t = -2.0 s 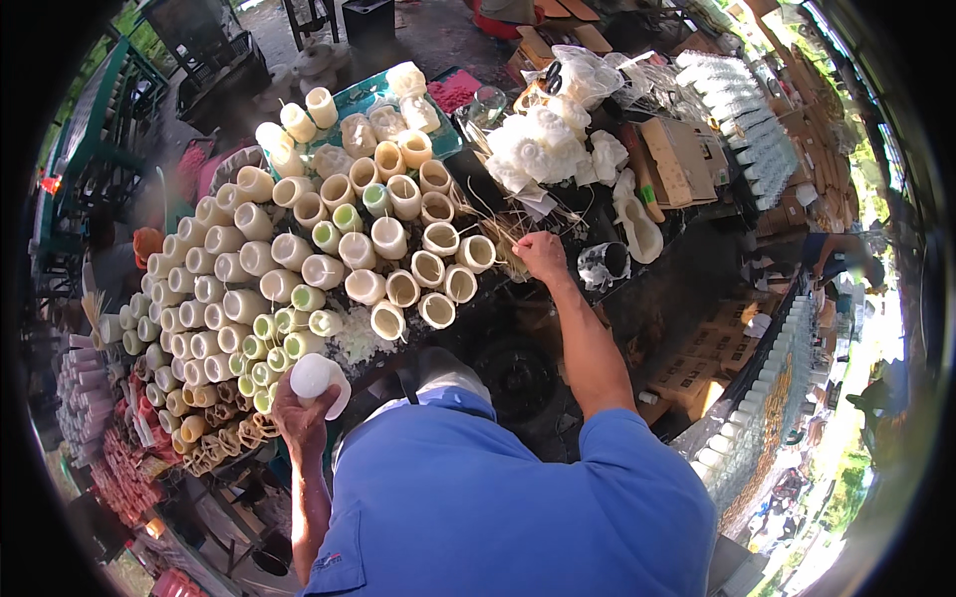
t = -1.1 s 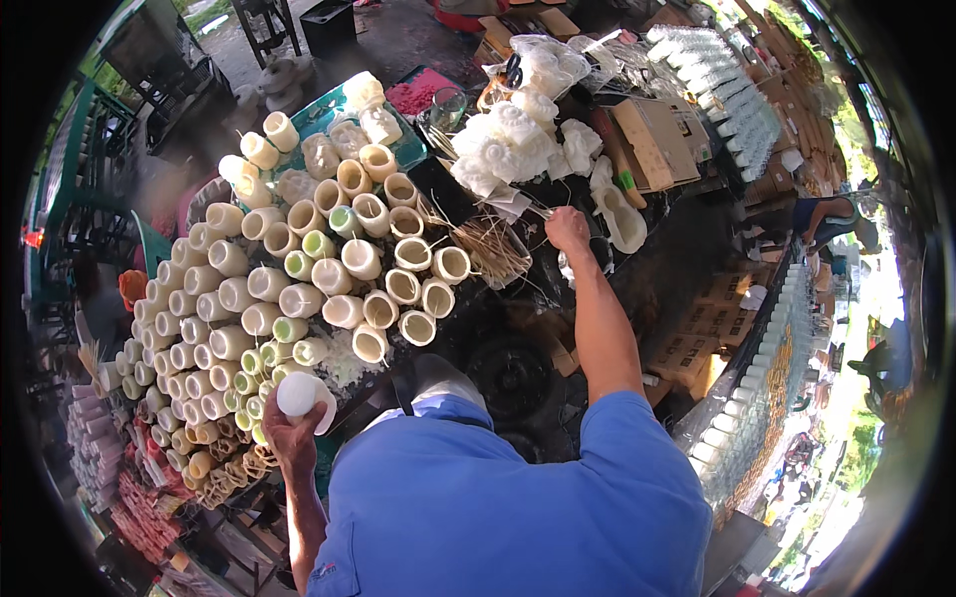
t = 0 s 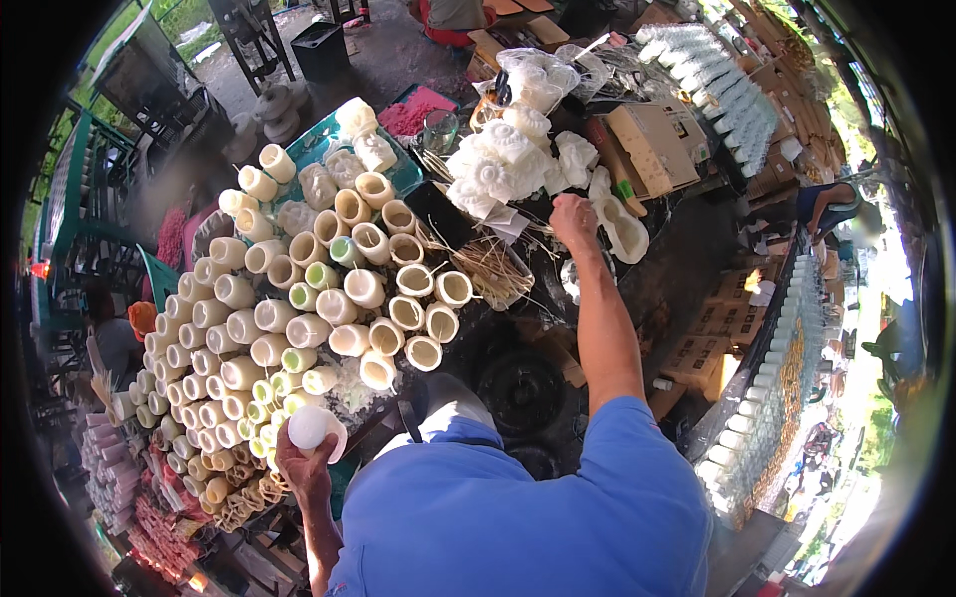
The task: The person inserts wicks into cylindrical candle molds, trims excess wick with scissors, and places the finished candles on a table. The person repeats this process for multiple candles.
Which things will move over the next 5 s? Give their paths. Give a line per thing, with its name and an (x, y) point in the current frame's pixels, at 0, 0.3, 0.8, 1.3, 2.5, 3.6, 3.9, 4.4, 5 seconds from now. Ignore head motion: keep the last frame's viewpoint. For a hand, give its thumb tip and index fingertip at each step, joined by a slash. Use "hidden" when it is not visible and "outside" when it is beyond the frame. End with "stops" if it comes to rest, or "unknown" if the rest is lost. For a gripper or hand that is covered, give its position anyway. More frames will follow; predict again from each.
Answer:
white hollow cylindrical candle: (317, 433) (327, 419) (324, 408) (345, 433) (344, 397) stops
bundle of long waxed wicks: (533, 219) (513, 226) (520, 231) (528, 210) (579, 225) (537, 177) (533, 196) (514, 142) (450, 151)
left hand: (332, 437)/(303, 414) (337, 429)/(308, 405) (357, 419)/(331, 397) (386, 408)/(377, 396) (362, 413)/(342, 386) (546, 159)/(550, 168) (546, 160)/(545, 173) (525, 121)/(536, 137) (456, 134)/(468, 145)
right hand: (558, 207)/(555, 203) (528, 242)/(536, 222) (540, 238)/(536, 230) (546, 222)/(549, 214) (622, 239)/(625, 238) (537, 232)/(524, 241) (542, 235)/(529, 228) (554, 216)/(534, 207) (477, 252)/(465, 243)

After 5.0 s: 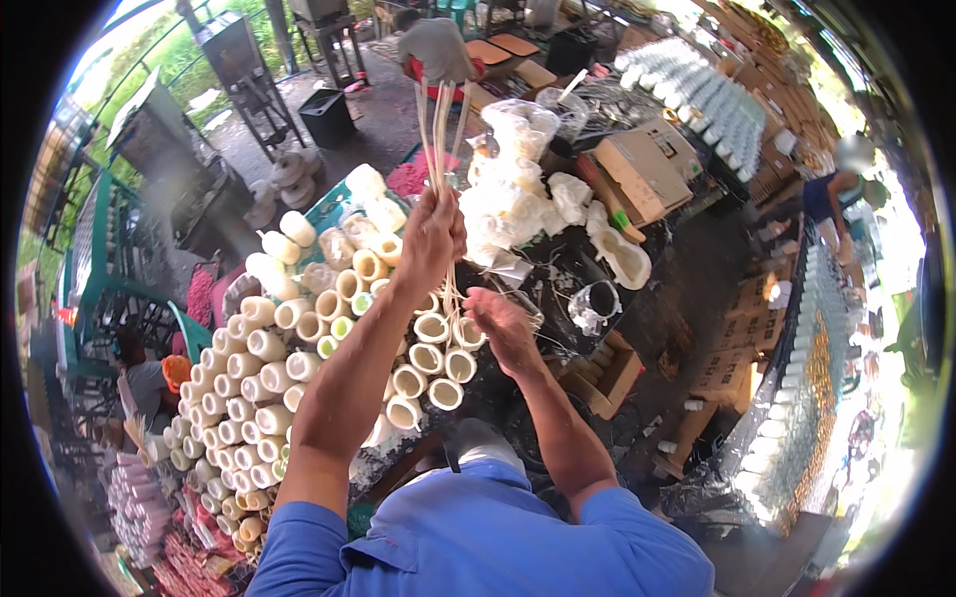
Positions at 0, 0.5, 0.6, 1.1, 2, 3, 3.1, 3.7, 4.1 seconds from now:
bundle of long waxed wicks: (444, 209) (375, 372) (356, 392) (346, 464) (334, 476) (340, 470) (341, 470) (355, 487) (379, 488)
left hand: (446, 193)/(458, 202) (379, 409)/(397, 402) (367, 425)/(385, 418) (353, 484)/(369, 484) (345, 486)/(363, 485) (346, 487)/(364, 481) (346, 485)/(365, 481) (361, 496)/(374, 505) (376, 506)/(383, 509)
right hand: (480, 295)/(471, 289) (387, 337)/(379, 347) (364, 367)/(358, 376) (338, 424)/(335, 362) (334, 477)/(334, 459) (344, 469)/(342, 433) (344, 464)/(344, 437) (356, 459)/(355, 454) (392, 439)/(394, 442)

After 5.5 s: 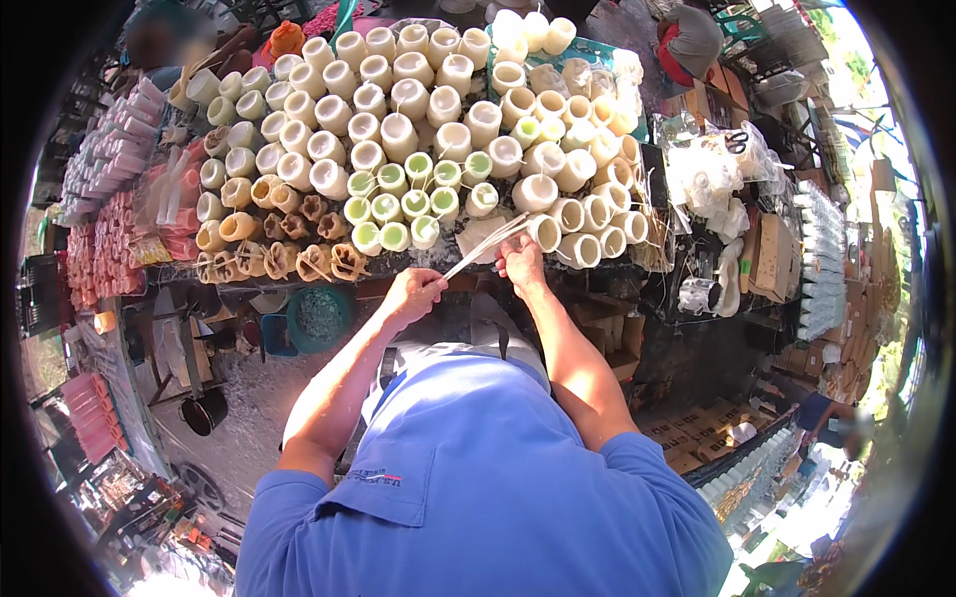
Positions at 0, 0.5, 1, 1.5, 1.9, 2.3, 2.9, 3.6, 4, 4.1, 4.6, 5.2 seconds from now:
white hollow cylindrical candle: (481, 239) (481, 238) (479, 239) (479, 237) (481, 237) (481, 241) (469, 236) (451, 232) stops
bundle of long waxed wicks: (463, 264) (450, 263) (447, 269) (454, 265) (455, 264) (458, 265) (408, 248) (430, 214) (420, 228) (422, 239) (406, 271) (405, 252)
left hand: (443, 284)/(444, 291) (431, 277)/(431, 281) (434, 278)/(435, 281) (446, 273)/(444, 277) (447, 272)/(446, 277) (449, 273)/(447, 279) (393, 272)/(397, 278) (402, 250)/(406, 252) (400, 256)/(404, 259) (395, 270)/(400, 270) (376, 303)/(380, 301) (370, 279)/(375, 281)
right hand: (501, 241)/(502, 240) (494, 248)/(505, 238) (496, 234)/(498, 239) (494, 231)/(498, 237) (503, 242)/(499, 240) (500, 249)/(501, 245) (472, 262)/(478, 254) (457, 265)/(456, 246) (504, 286)/(512, 269) (524, 297)/(533, 282) (545, 311)/(554, 298) (539, 340)/(548, 335)

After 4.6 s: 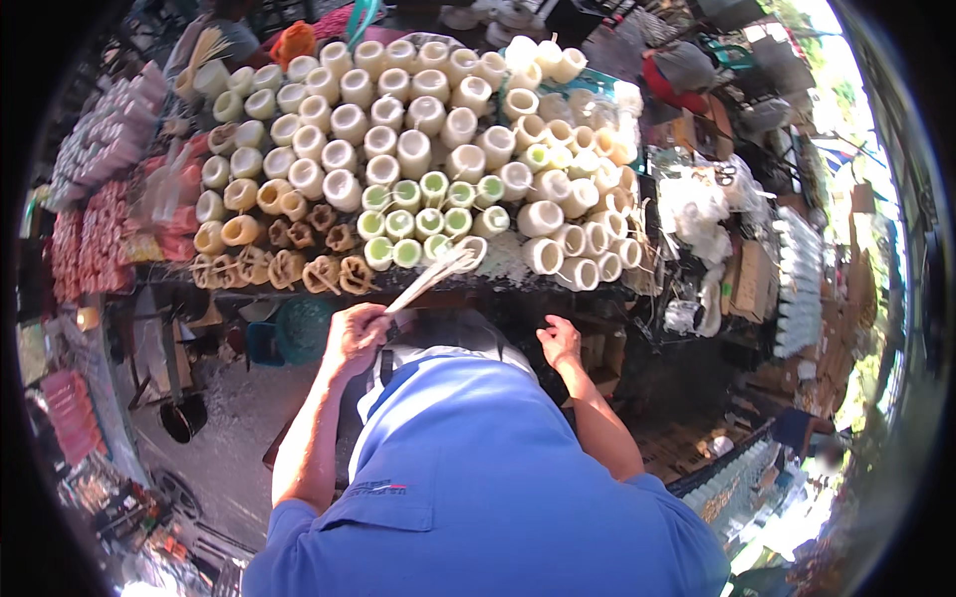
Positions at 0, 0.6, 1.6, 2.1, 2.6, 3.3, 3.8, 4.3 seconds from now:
bundle of long waxed wicks: (417, 288) (417, 269) (492, 247) (497, 237) (480, 229) (503, 225) (521, 226) (510, 227)
black smartphone: (647, 204) (647, 204) (647, 204) (647, 204) (647, 204) (707, 265) (676, 283) hidden
left hand: (386, 318)/(389, 316) (383, 294)/(387, 296) (475, 258)/(476, 263) (478, 251)/(479, 257) (461, 251)/(461, 256) (482, 240)/(482, 245) (499, 236)/(498, 241) (489, 249)/(487, 253)
right hand: (540, 329)/(548, 318) (532, 357)/(540, 352) (536, 331)/(536, 330) (599, 314)/(600, 305) (633, 228)/(647, 216) (719, 276)/(717, 278) (683, 297)/(687, 304) (711, 180)/(713, 179)

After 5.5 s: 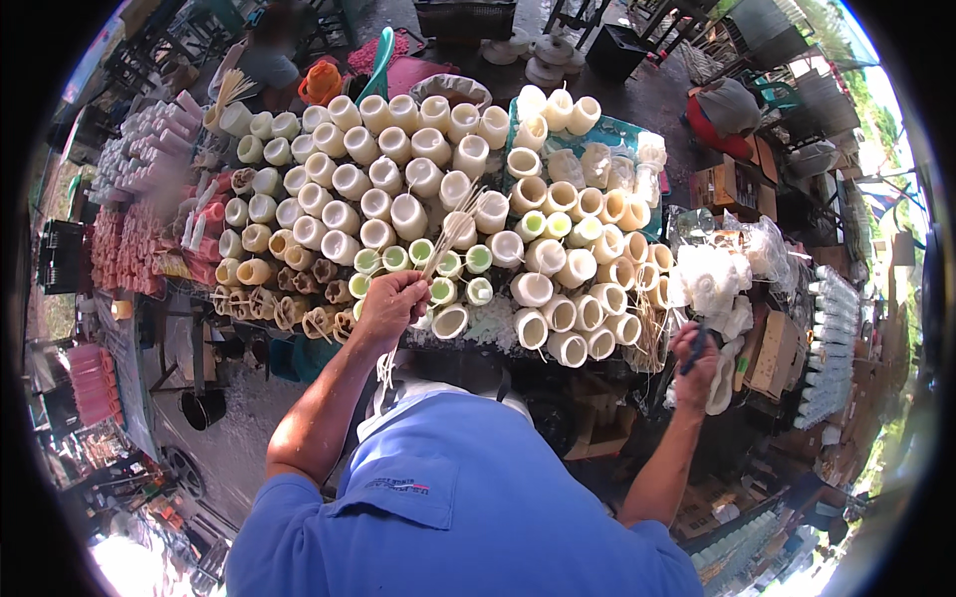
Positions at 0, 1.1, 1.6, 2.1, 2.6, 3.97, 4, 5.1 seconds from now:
bundle of long waxed wicks: (436, 254) (602, 329) (660, 350) (663, 345) (657, 352) (650, 355) stops
dark-handled scissors: (693, 349) (570, 380) (643, 380) (640, 372) (633, 375) (623, 378) (619, 377) (630, 376)
left hand: (426, 282)/(432, 283) (590, 331)/(589, 330) (649, 345)/(648, 346) (652, 339)/(653, 338) (643, 342)/(644, 341) (637, 350)/(636, 349) stops
right hand: (685, 337)/(687, 331) (547, 374)/(548, 375) (627, 371)/(621, 376) (620, 367)/(622, 371) (618, 364)/(617, 371) (614, 368)/(603, 375) (611, 366)/(599, 374) (624, 362)/(606, 368)

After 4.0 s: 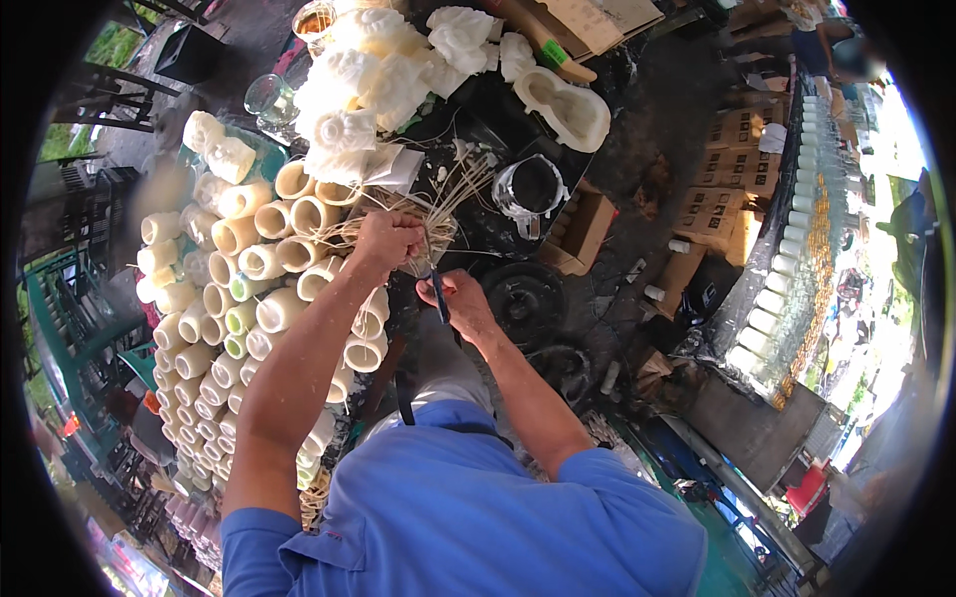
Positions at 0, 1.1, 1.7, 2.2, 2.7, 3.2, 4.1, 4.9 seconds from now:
left hand: (421, 229)/(420, 228) (413, 235)/(413, 230) (413, 234)/(412, 226) (415, 239)/(432, 213) (425, 229)/(428, 207) (421, 231)/(422, 222) (424, 237)/(431, 224) (432, 240)/(436, 233)
right hand: (418, 285)/(428, 295) (415, 274)/(417, 295) (415, 276)/(421, 296) (420, 288)/(427, 302) (422, 280)/(425, 302) (414, 278)/(418, 295) (438, 282)/(417, 296) (436, 283)/(423, 292)

